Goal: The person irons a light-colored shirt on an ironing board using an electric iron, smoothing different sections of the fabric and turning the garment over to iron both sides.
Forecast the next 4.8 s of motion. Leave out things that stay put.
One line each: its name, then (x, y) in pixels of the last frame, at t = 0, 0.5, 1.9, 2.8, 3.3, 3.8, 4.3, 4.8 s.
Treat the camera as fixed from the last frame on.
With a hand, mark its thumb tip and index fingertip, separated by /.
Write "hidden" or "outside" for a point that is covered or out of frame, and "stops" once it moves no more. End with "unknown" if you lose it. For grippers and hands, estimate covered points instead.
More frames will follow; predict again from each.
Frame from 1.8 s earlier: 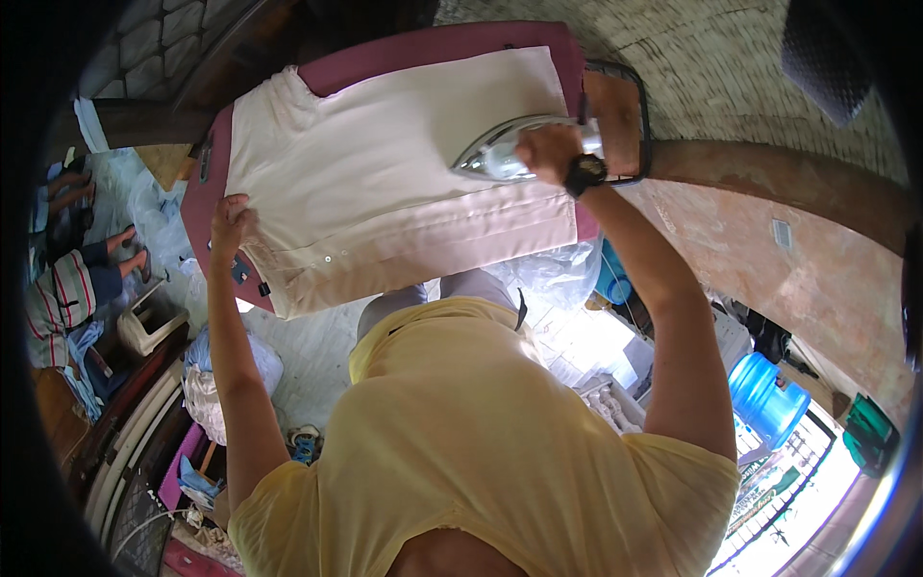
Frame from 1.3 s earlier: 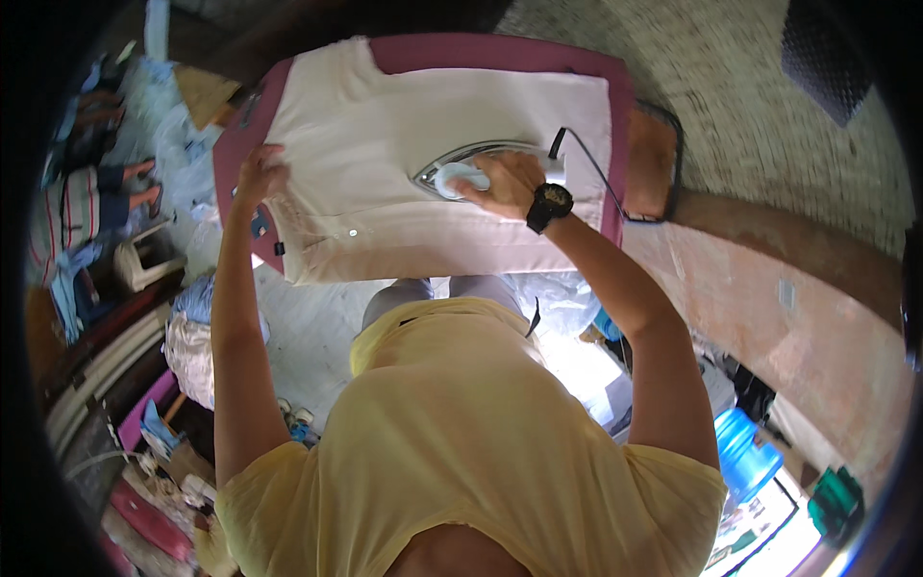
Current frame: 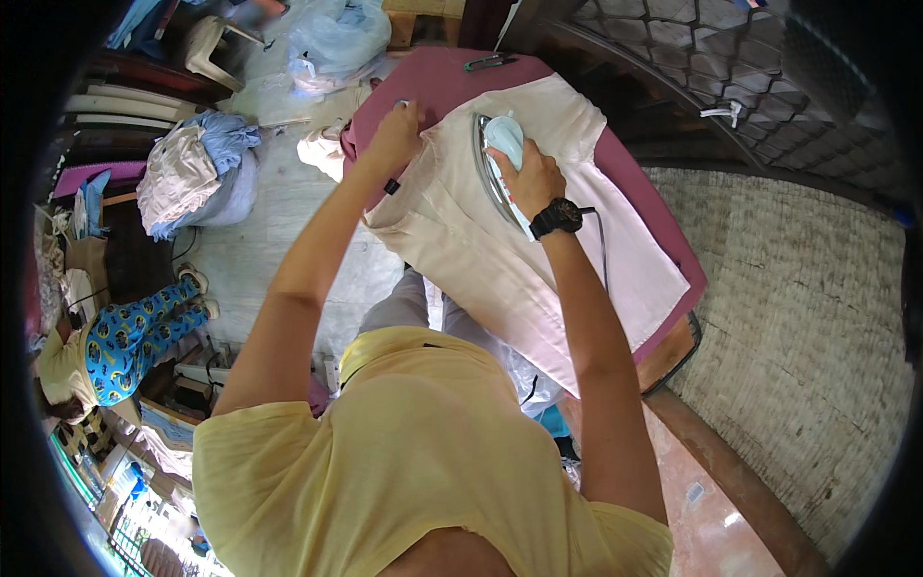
white and silver electric iron: (509, 173) (509, 144) (497, 137) (496, 137) (460, 135) (449, 133) (468, 137) (534, 212)
left hand: (421, 125)/(426, 110) (416, 140)/(424, 136) (423, 138)/(426, 125) (426, 131)/(407, 126) (415, 139)/(407, 131) (412, 136)/(403, 133) stops
right hand: (491, 154)/(519, 148) (487, 124)/(520, 122) (473, 112)/(509, 109) (469, 113)/(505, 110) (432, 121)/(471, 114) (421, 118)/(461, 111) (441, 115)/(480, 108) (520, 215)/(542, 195)

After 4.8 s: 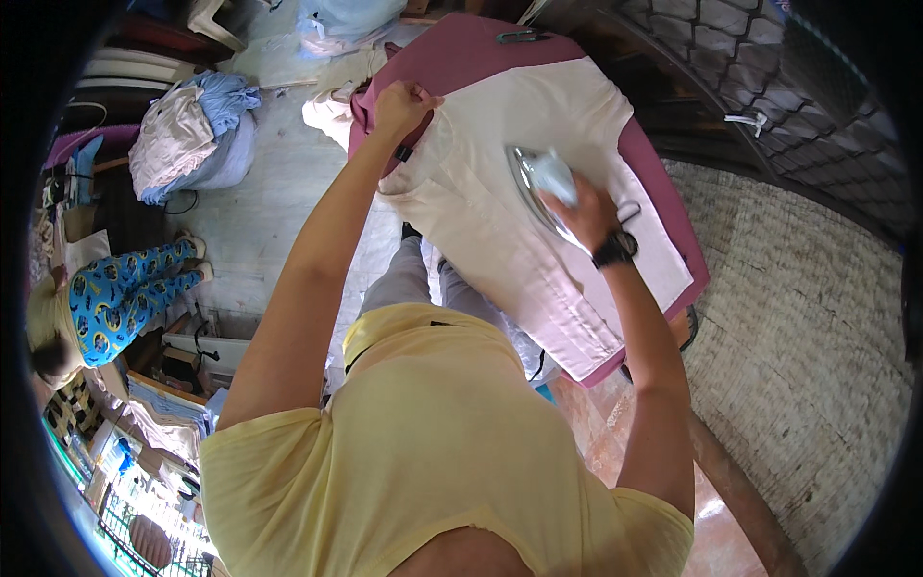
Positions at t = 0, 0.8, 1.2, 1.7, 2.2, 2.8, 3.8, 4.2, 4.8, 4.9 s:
white and silver electric iron: (555, 195) (617, 226) (591, 214) (529, 149) (628, 218) (657, 291) (593, 347) (614, 330) (647, 344) (646, 347)
pale pink shirt: (519, 213) (524, 207) (517, 204) (523, 213) (523, 207) (526, 210) (574, 261) (584, 265) (575, 257) (576, 257)
left hand: (442, 102)/(425, 106) (447, 90)/(438, 83) (442, 92)/(438, 83) (430, 97)/(425, 91) (420, 93)/(419, 86) (414, 87)/(413, 80) (680, 273)/(682, 267) (678, 273)/(678, 265) (679, 271)/(674, 256) (678, 272)/(675, 257)
right hand: (543, 197)/(565, 179) (639, 226)/(640, 225) (608, 208)/(611, 207) (533, 126)/(544, 135) (642, 218)/(644, 215) (672, 289)/(669, 292) (624, 350)/(620, 363) (650, 334)/(646, 344) (686, 343)/(679, 350) (684, 347)/(676, 352)

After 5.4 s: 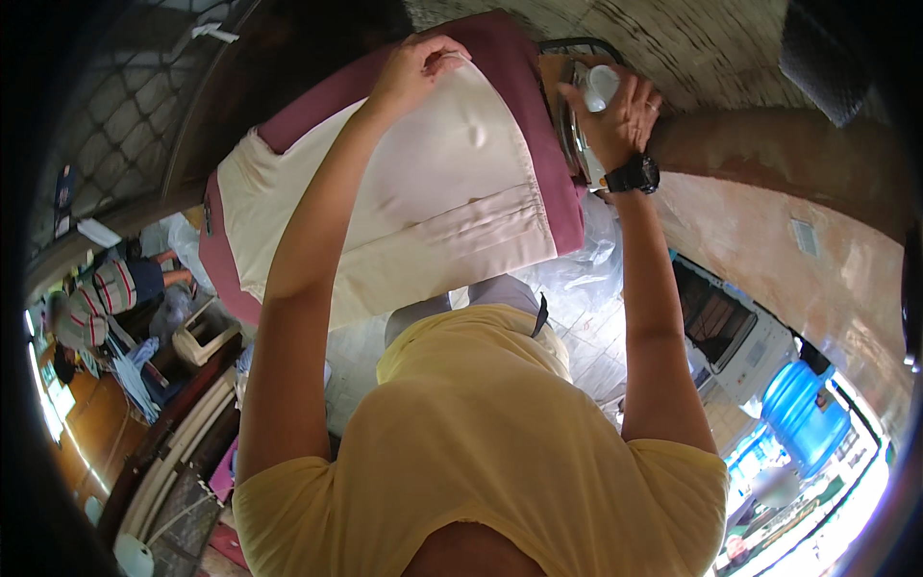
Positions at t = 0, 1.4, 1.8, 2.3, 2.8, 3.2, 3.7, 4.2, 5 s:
white and silver electric iron: (594, 123) (611, 128) (611, 128) (611, 128) (611, 128) (611, 128) (611, 128) (611, 127) (470, 123)
pale pink shirt: (397, 195) (240, 347) (231, 315) (369, 302) (412, 381) (399, 219) (413, 218) (407, 221) (399, 221)
left hand: (464, 63)/(465, 56) (316, 349)/(289, 364) (289, 374)/(269, 381) (272, 461)/(264, 457) (224, 512)/(217, 510) (211, 232)/(210, 236) (326, 176)/(311, 160) (436, 164)/(422, 127) (248, 215)/(243, 227)
right hand: (559, 89)/(601, 71) (150, 565)/(132, 555) unknown

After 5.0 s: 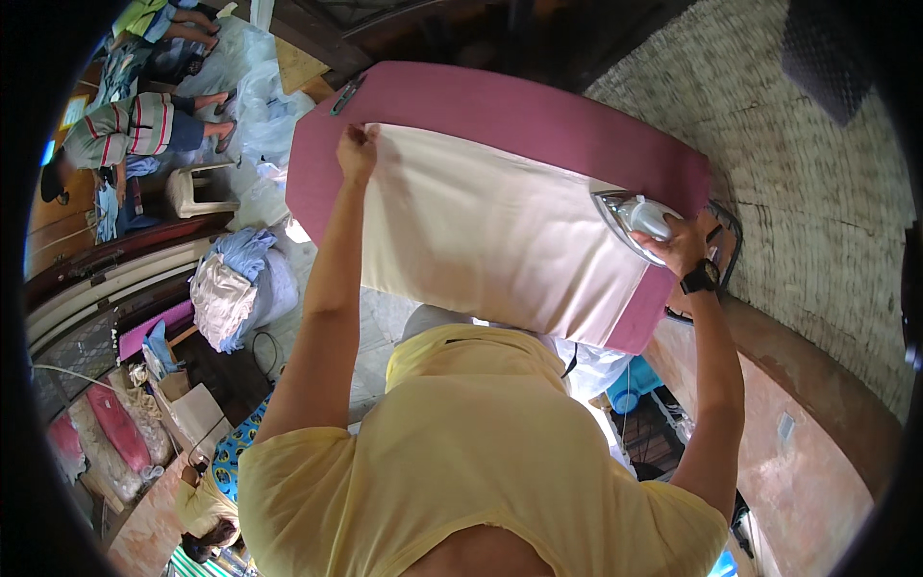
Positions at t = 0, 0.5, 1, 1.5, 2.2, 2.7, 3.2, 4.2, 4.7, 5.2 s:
white and silver electric iron: (646, 228) (572, 177) (595, 157) (474, 149) (400, 133) (458, 127) (581, 232) (626, 199) (663, 222) (651, 210)
left hand: (377, 126)/(359, 132) (372, 126)/(363, 131) (376, 124)/(367, 130) (375, 126)/(368, 132) (330, 141)/(327, 136) (399, 164)/(397, 149) (513, 198)/(519, 165) (521, 192)/(521, 157) stops
right hand: (635, 236)/(654, 221) (553, 180)/(581, 162) (579, 155)/(599, 143) (444, 153)/(475, 136) (368, 144)/(406, 123) (420, 126)/(460, 114) (575, 212)/(595, 218) (622, 172)/(641, 191) (671, 191)/(674, 220) (643, 190)/(651, 191)

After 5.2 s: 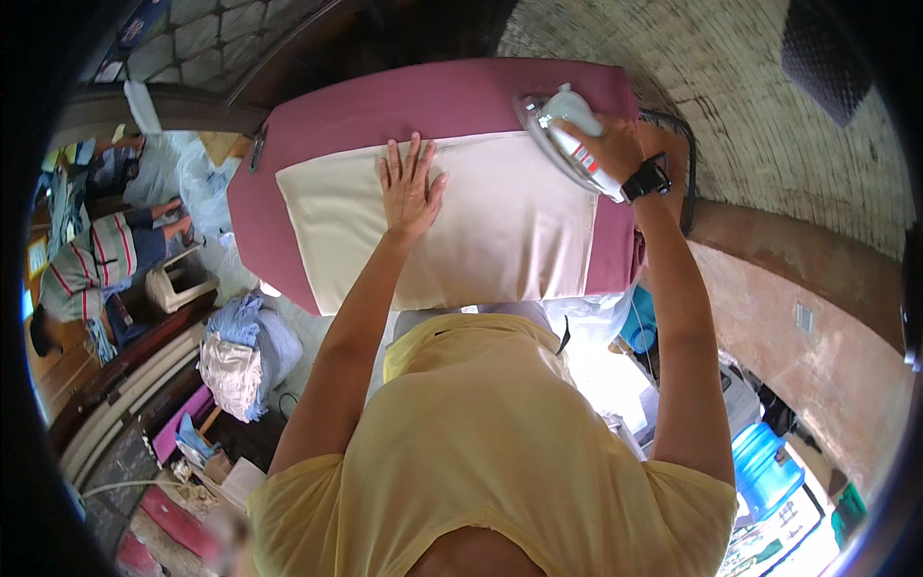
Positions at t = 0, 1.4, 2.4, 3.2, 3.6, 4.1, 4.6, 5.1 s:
white and silver electric iron: (577, 141) (349, 156) (670, 183) (674, 190) stops
pale pink shirt: (444, 224) (447, 229) (441, 211) (428, 213) (422, 344) (408, 158) (348, 71) (476, 209)
left hand: (444, 175)/(430, 142) (299, 175)/(298, 187) (289, 173)/(284, 182) (240, 233)/(241, 230) (223, 460)/(212, 451) unknown
right hand: (557, 126)/(573, 123) (335, 176)/(350, 142) (678, 147)/(687, 167) (571, 158)/(584, 157) (669, 390)/(685, 329) unknown

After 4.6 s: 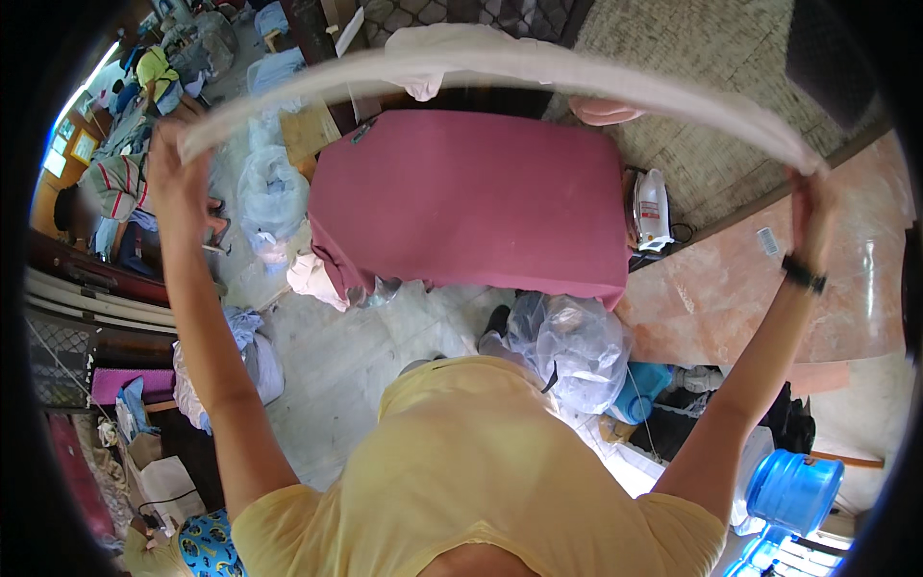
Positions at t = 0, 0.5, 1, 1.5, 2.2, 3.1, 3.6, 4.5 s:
pale pink shirt: (483, 58) (492, 244) (495, 275) (470, 249) (467, 252) (461, 256) (463, 256) (469, 252)
left hand: (203, 136)/(196, 136) (355, 364)/(354, 361) (350, 376)/(353, 369) (359, 175)/(342, 184) (342, 157)/(328, 158) (350, 187)/(345, 177) (386, 161)/(380, 153) (527, 155)/(528, 145)
right hand: (815, 174)/(803, 157) (613, 349)/(609, 354) (593, 360)/(596, 365) (582, 200)/(592, 203) (448, 152)/(453, 148) (440, 151)/(447, 136) (437, 149)/(447, 131) (553, 169)/(557, 165)

